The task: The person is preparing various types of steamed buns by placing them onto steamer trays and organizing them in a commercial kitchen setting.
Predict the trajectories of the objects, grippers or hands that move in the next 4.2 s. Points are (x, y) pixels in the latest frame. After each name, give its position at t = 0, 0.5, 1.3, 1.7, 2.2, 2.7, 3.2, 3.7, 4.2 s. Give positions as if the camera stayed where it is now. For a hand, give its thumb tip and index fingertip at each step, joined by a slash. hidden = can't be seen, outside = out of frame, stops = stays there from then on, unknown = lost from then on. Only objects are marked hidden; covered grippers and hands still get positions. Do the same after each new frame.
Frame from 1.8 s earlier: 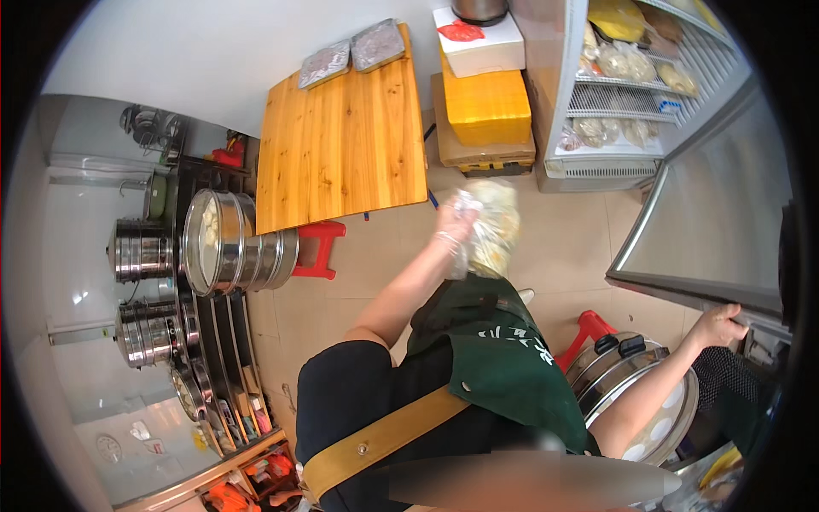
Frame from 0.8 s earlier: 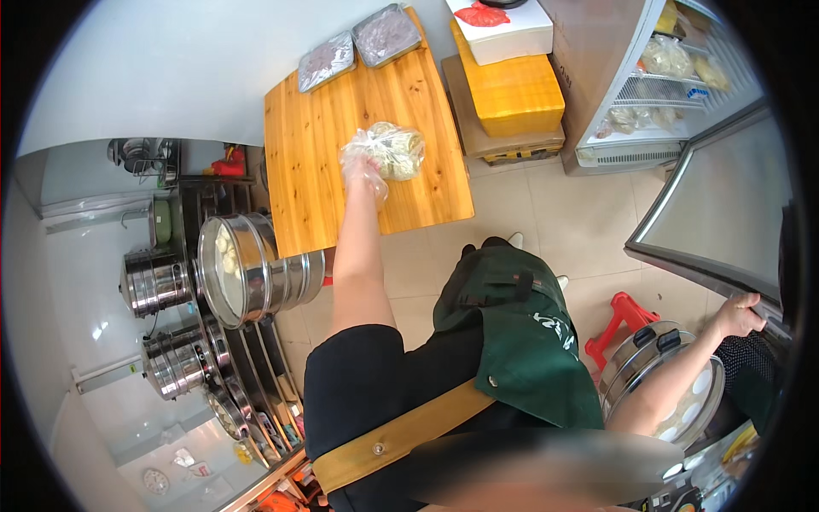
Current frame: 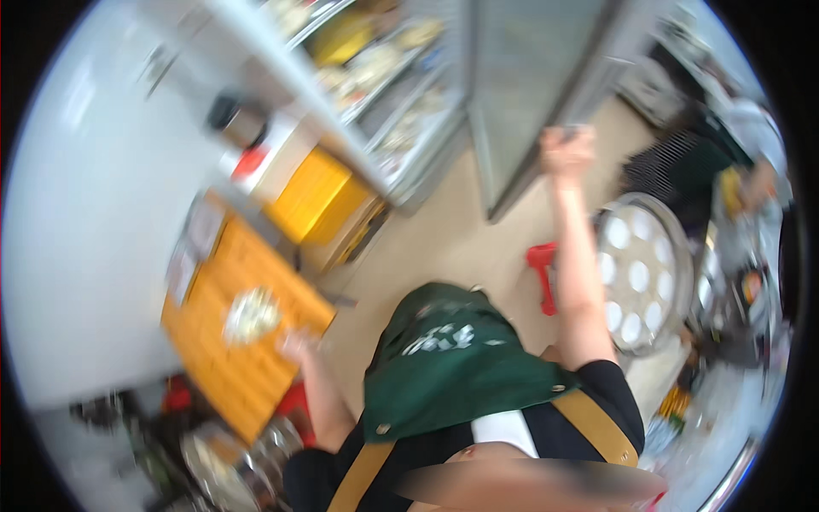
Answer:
clear bag of yellow-green rolls: (252, 316) (252, 316) (252, 316) (247, 325) (254, 328) (321, 291) (421, 205) (384, 177) (372, 165)
glass refrigerator door: (544, 83) (542, 39) (540, 66) (500, 124) (524, 111) (553, 97) (550, 104) (548, 114) (536, 130)
left hand: (283, 336)/(290, 339) (330, 310)/(329, 317) (332, 322)/(338, 329) (251, 343)/(244, 345) (237, 331)/(233, 329) (297, 300)/(299, 302) (419, 209)/(420, 211) (389, 178)/(387, 179) (363, 165)/(360, 163)
right hand: (547, 125)/(569, 121) (531, 125)/(566, 116) (571, 121)/(601, 121) (594, 119)/(620, 126) (603, 134)/(622, 138) (582, 143)/(601, 138) (625, 160)/(630, 149) (627, 167)/(640, 158) (591, 174)/(605, 166)

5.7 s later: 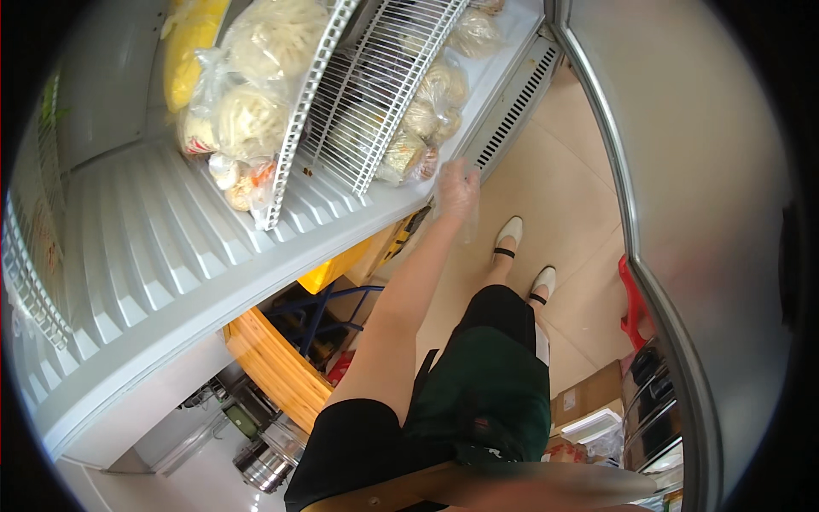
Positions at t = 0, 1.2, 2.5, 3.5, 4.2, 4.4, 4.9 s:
left hand: (474, 173)/(464, 164) (396, 328)/(403, 324) (392, 316)/(395, 306) (473, 407)/(444, 367) (487, 410)/(458, 366) (485, 413)/(456, 368) (489, 419)/(460, 380)

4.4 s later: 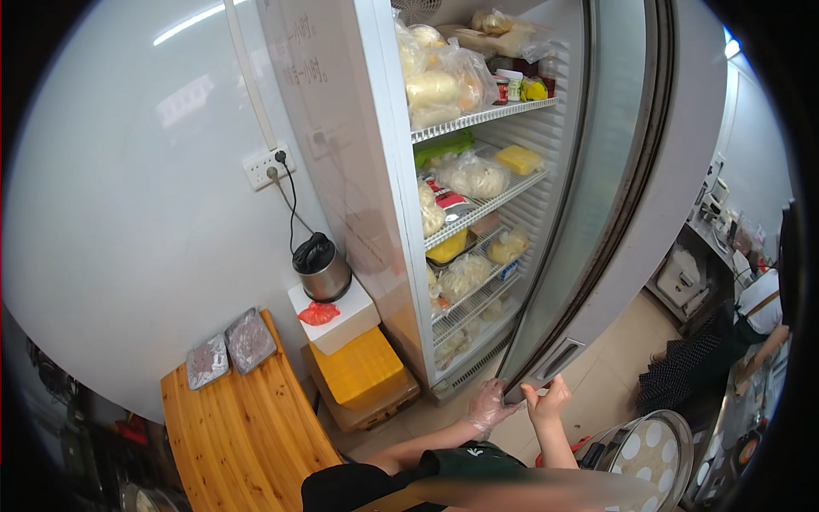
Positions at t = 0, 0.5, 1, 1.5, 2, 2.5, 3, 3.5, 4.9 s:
glass refrigerator door: (614, 205) (610, 205) (612, 213) (631, 214) (636, 208) (626, 210) (511, 115) (506, 305) (506, 305)
left hand: (517, 405)/(505, 383) (519, 409)/(509, 384) (532, 412)/(526, 397) (533, 423)/(534, 405) (502, 430)/(496, 420) (507, 428)/(501, 417) (501, 410)/(499, 393) (464, 396)/(458, 390) outside
right hand: (521, 386)/(550, 369) (525, 391)/(569, 367) (544, 395)/(587, 373) (577, 396)/(607, 383) (579, 394)/(609, 384) (573, 390)/(602, 378) (517, 412)/(544, 381) (514, 484)/(533, 476) outside

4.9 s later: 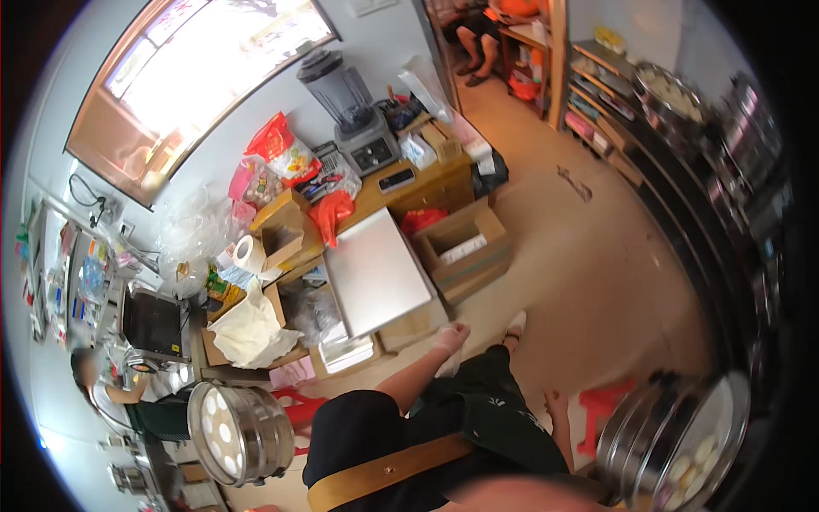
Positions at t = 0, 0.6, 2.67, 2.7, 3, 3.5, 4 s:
left hand: (465, 328)/(461, 331) (521, 200)/(515, 209) (571, 398)/(575, 391) (566, 403)/(570, 399) (522, 454)/(528, 449) outside/(464, 508) outside
right hand: (544, 393)/(550, 392) (645, 289)/(645, 294) (476, 314)/(466, 314) (469, 319)/(459, 319) (384, 381)/(376, 379) outside unknown

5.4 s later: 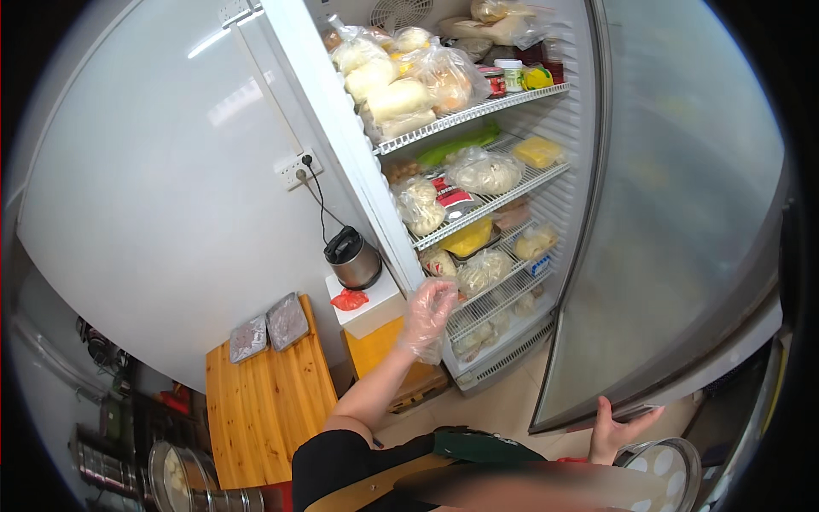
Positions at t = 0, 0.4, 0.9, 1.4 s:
glass refrigerator door: (672, 224) (666, 207) (667, 211) (684, 180)
clear bag of white buns: (363, 67) (363, 67) (369, 69) (380, 67)
left hand: (452, 294)/(450, 286) (445, 159)/(426, 139) (363, 38)/(339, 40) (397, 28)/(391, 37)
right hand: (607, 399)/(658, 393) (635, 400)/(670, 394) (619, 405)/(660, 401) (636, 410)/(674, 398)

